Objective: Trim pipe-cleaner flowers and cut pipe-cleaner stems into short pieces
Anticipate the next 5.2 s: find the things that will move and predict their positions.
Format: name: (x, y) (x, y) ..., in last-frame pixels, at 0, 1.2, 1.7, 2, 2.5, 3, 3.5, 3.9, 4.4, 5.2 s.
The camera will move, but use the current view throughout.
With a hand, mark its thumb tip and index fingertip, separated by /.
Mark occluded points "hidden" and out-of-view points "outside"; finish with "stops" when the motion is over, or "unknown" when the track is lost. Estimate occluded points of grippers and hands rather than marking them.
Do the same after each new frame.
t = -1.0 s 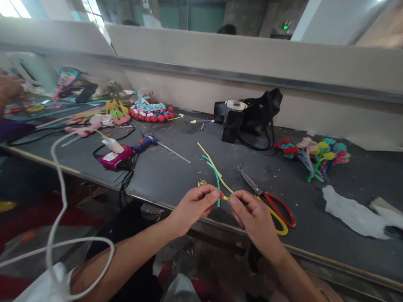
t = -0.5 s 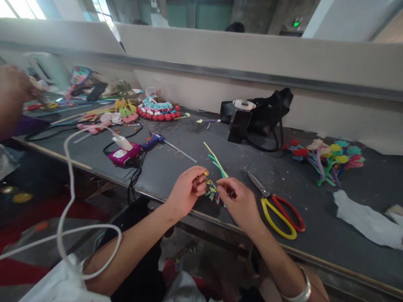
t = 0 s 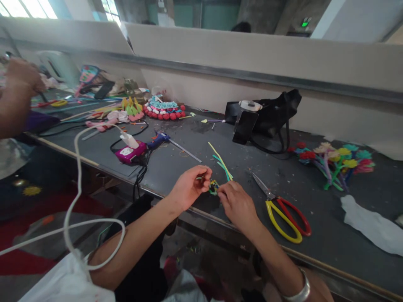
bunch of small yellow and green pipe-cleaner pieces: (213, 187) (213, 187) (213, 187) (213, 187) (213, 187) (213, 187) (213, 187) (221, 196) (218, 192) hidden
left hand: (208, 172)/(210, 174) (213, 182)/(208, 183) (214, 190)/(213, 187) (230, 191)/(225, 196) (229, 225)/(225, 223) (232, 204)/(227, 208) (211, 191)/(207, 193) (212, 192)/(207, 193) (211, 190)/(206, 191) (226, 191)/(220, 193)
right hand: (222, 193)/(219, 196) (232, 190)/(227, 192) (240, 186)/(235, 184) (238, 189)/(233, 187) (242, 190)/(240, 190) (233, 203)/(231, 204) (236, 231)/(245, 236) (232, 205)/(228, 203) (228, 191)/(225, 193) (228, 194)/(229, 192)

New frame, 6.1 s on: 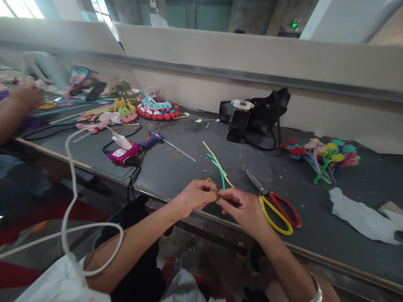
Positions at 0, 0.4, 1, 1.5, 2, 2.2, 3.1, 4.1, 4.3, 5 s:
bunch of small yellow and green pipe-cleaner pieces: hidden (212, 186) (213, 186) (213, 188) (213, 191) (213, 192) (198, 179) (209, 185) (210, 186) (214, 194)
left hand: (216, 198)/(215, 199) (214, 194)/(211, 196) (218, 195)/(214, 198) (223, 184)/(218, 201) (225, 196)/(220, 207) (215, 182)/(214, 195) (201, 168)/(202, 176) (204, 184)/(203, 185) (209, 184)/(208, 186) (215, 189)/(211, 191)
right hand: (219, 201)/(217, 200) (238, 212)/(240, 217) (234, 197)/(233, 201) (226, 197)/(221, 195) (223, 202)/(220, 201) (223, 208)/(226, 217) (209, 191)/(207, 196) (223, 204)/(217, 199) (225, 195)/(221, 183) (229, 194)/(226, 199)

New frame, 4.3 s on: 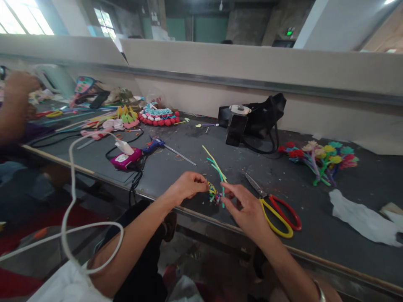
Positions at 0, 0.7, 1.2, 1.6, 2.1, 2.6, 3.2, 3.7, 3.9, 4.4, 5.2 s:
bunch of small yellow and green pipe-cleaner pieces: (210, 189) (213, 197) (197, 179) (195, 186) hidden hidden (194, 185) (189, 184) (187, 181) (206, 185) (188, 179)
left hand: (209, 188)/(208, 190) (215, 192)/(211, 194) (199, 178)/(198, 177) (202, 184)/(204, 181) (218, 191)/(215, 193) (216, 192)/(212, 195) (203, 177)/(198, 179) (198, 181)/(198, 176) (195, 177)/(194, 174) (207, 181)/(207, 181) (194, 173)/(189, 174)
right hand: (224, 198)/(220, 186) (228, 197)/(226, 202) (219, 215)/(218, 216) (216, 199)/(210, 199) (222, 194)/(219, 196) (222, 196)/(221, 200) (215, 241)/(209, 236) (220, 205)/(216, 209) (207, 208)/(206, 204) (211, 198)/(211, 203) (212, 222)/(210, 219)

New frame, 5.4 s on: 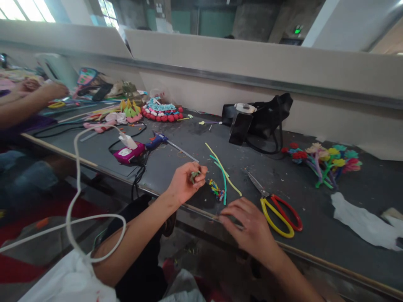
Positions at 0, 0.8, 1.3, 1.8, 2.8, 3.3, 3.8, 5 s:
bunch of small yellow and green pipe-cleaner pieces: (195, 175) (216, 190) (213, 186) (211, 183) (213, 184) (213, 186) (211, 182) (203, 173)
left hand: (199, 172)/(195, 171) (221, 183)/(217, 186) (214, 175)/(213, 183) (208, 171)/(209, 174) (217, 180)/(211, 183) (215, 182)/(211, 183) (211, 176)/(210, 180) (203, 172)/(199, 172)
right hand: (222, 217)/(221, 218) (228, 192)/(226, 195) (229, 193)/(225, 196) (219, 195)/(217, 195) (226, 192)/(225, 197) (226, 189)/(222, 186) (218, 188)/(216, 191) (224, 188)/(220, 185)

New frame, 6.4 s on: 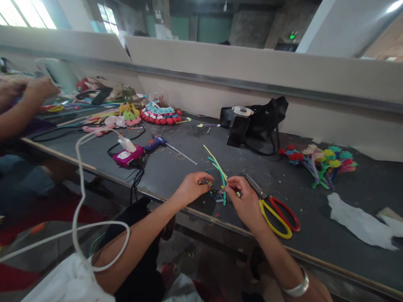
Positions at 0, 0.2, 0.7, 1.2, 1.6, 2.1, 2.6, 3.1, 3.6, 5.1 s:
long yellow pipe cleaner: (220, 169) (220, 169) (220, 169) (220, 169) (220, 169) (220, 169) (220, 169) (220, 169) (220, 169) (221, 160)
long green pipe cleaner: (222, 177) (222, 177) (222, 177) (222, 177) (222, 177) (222, 177) (222, 177) (222, 177) (222, 177) (217, 166)
bunch of small yellow and green pipe-cleaner pieces: (205, 182) (204, 181) (206, 182) (207, 183) (209, 184) (203, 181) (196, 179) hidden hidden hidden
left hand: (211, 187)/(214, 183) (214, 186)/(217, 185) (219, 190)/(218, 192) (218, 191)/(216, 193) (211, 180)/(207, 184) (220, 184)/(212, 189) (206, 168)/(201, 173) (212, 177)/(207, 179) (217, 184)/(212, 187) (195, 158)/(194, 156)
right hand: (228, 187)/(228, 183) (228, 188)/(228, 184) (223, 191)/(220, 186) (221, 194)/(220, 197) (225, 200)/(225, 201) (219, 191)/(219, 194) (217, 183)/(210, 178) (219, 183)/(217, 185) (215, 189)/(214, 186) (229, 183)/(229, 187)

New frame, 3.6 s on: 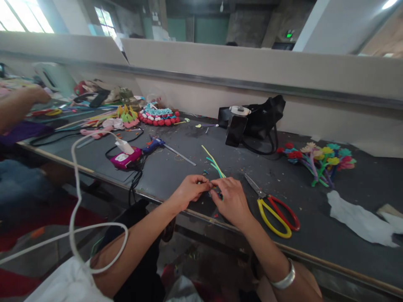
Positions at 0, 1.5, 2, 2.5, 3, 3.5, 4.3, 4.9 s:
long yellow pipe cleaner: (219, 169) (218, 161) (217, 159) (212, 149) (231, 162) stops
long green pipe cleaner: (218, 171) (215, 167) (228, 169) (227, 165) (235, 165) stops
short mint pipe cleaner: (214, 168) (213, 167) (213, 167) (213, 167) (213, 167) (199, 184) (192, 229) (180, 218)
left hand: (215, 185)/(210, 188) (192, 159)/(192, 157) (190, 152)/(192, 150) (186, 151)/(187, 149) (187, 152)/(189, 151) (188, 153)/(189, 152) (187, 154)/(189, 152) (188, 148)/(193, 150)
right hand: (213, 189)/(212, 186) (228, 183)/(228, 188) (212, 186)/(206, 183) (209, 163)/(206, 162) (195, 191)/(194, 178) (198, 213)/(199, 188) (207, 223)/(204, 225) (196, 212)/(190, 214)

